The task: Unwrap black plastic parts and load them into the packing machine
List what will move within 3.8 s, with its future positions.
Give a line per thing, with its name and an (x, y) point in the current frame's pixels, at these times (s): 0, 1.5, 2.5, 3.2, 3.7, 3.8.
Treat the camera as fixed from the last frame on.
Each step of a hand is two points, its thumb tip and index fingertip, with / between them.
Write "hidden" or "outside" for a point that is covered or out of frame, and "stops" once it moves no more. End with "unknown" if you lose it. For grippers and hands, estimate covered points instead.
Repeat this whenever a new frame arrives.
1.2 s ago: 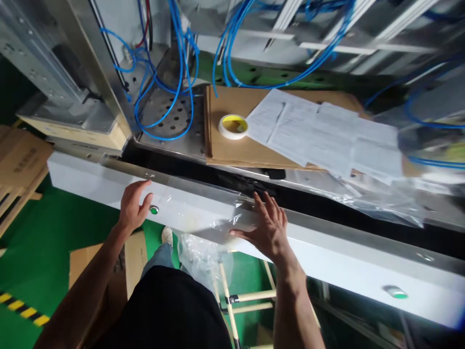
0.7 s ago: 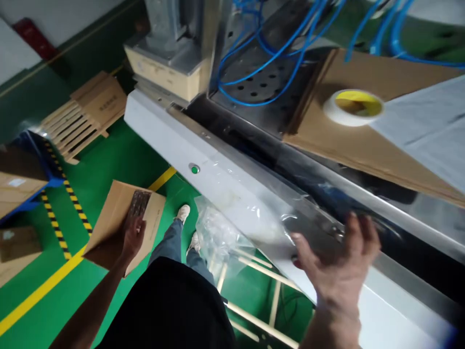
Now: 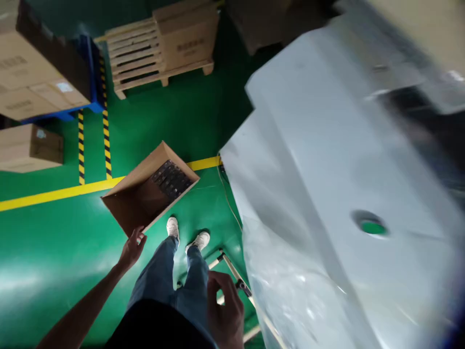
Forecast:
long black plastic part: hidden (158, 203) (190, 296) (196, 308) (190, 311) (179, 305)
clear plastic wrapper: hidden (158, 203) (191, 299) (197, 304) (191, 310) (180, 306)
open cardboard box: (150, 190) (154, 243) stops
left hand: (145, 235)/(145, 228) (152, 197)/(150, 201) (183, 291)/(188, 285) (197, 314)/(195, 291) (183, 308)/(188, 291) (167, 302)/(179, 286)
right hand: (212, 280)/(204, 274) (192, 232)/(190, 227) (190, 292)/(193, 273) (204, 298)/(204, 291) (207, 298)/(206, 293) (195, 312)/(195, 307)

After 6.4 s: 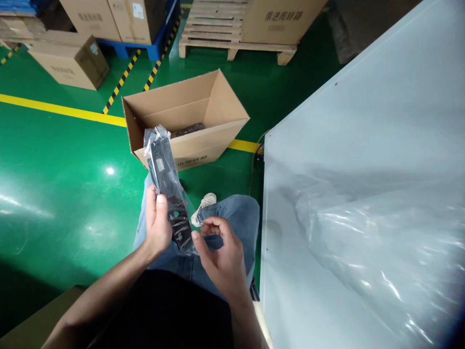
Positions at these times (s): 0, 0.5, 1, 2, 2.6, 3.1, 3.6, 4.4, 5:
long black plastic part: (169, 192) (179, 204) (188, 216) (191, 247) (170, 200) (165, 196) (173, 205) (179, 223) (176, 236)
clear plastic wrapper: (170, 192) (176, 199) (191, 216) (203, 249) (179, 200) (177, 195) (186, 202) (195, 233) (194, 239)
right hand: (194, 229)/(201, 222) (208, 228)/(208, 237) (207, 216)/(217, 199) (245, 193)/(241, 199) (190, 237)/(190, 230) (196, 244)/(191, 241) (214, 260)/(203, 227) (225, 218)/(216, 221) (247, 211)/(231, 201)

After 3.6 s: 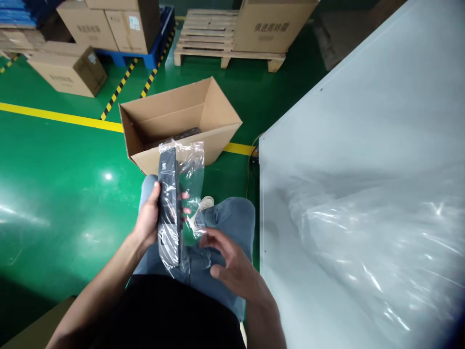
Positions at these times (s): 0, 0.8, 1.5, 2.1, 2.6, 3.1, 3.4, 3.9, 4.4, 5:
long black plastic part: (169, 207) (175, 225) (171, 237) (176, 252) (179, 249) (178, 236) (178, 229) (162, 204) (162, 190) (160, 186)
clear plastic wrapper: (182, 204) (191, 234) (190, 239) (195, 254) (199, 253) (199, 245) (205, 246) (188, 202) (178, 190) (185, 187)
left hand: (160, 181)/(181, 188) (187, 200)/(187, 208) (183, 211)/(190, 221) (184, 225)/(188, 244) (185, 229)/(191, 242) unknown
right hand: (208, 259)/(199, 228) (219, 218)/(211, 221) (239, 211)/(225, 202) (236, 202)/(226, 214) (245, 210)/(231, 215) (255, 216)/(241, 220) (263, 208)/(246, 214) (252, 206)/(248, 199) (175, 224)/(172, 235) (175, 239)/(164, 235)

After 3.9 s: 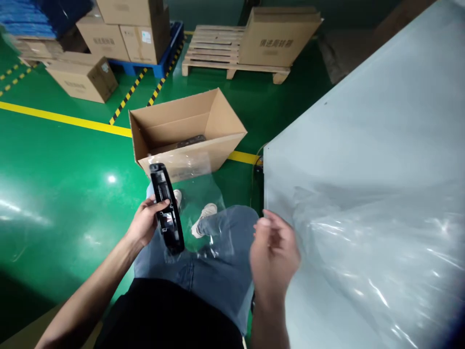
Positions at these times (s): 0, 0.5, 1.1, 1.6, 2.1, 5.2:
long black plastic part: (166, 208) (167, 195) (165, 191) (171, 191) (193, 204) hidden
clear plastic wrapper: (193, 208) (183, 195) (189, 194) (178, 195) hidden hidden
left hand: (174, 200)/(170, 198) (175, 190)/(163, 190) (173, 182)/(162, 185) (183, 188)/(170, 185) (207, 212)/(199, 201) unknown
right hand: (255, 215)/(251, 208) (178, 229)/(175, 240) (178, 245)/(167, 240) (189, 223)/(187, 211) (189, 155)/(186, 164) (237, 228)/(234, 228)

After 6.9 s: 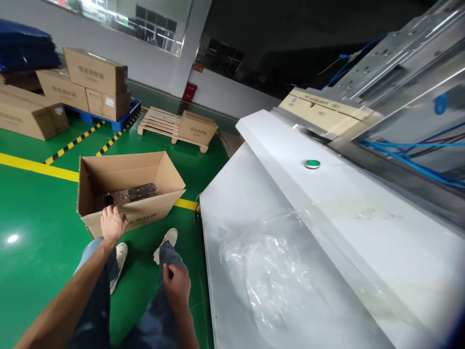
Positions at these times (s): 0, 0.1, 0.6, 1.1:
right hand: (169, 260)/(166, 272) (170, 255)/(168, 264) stops

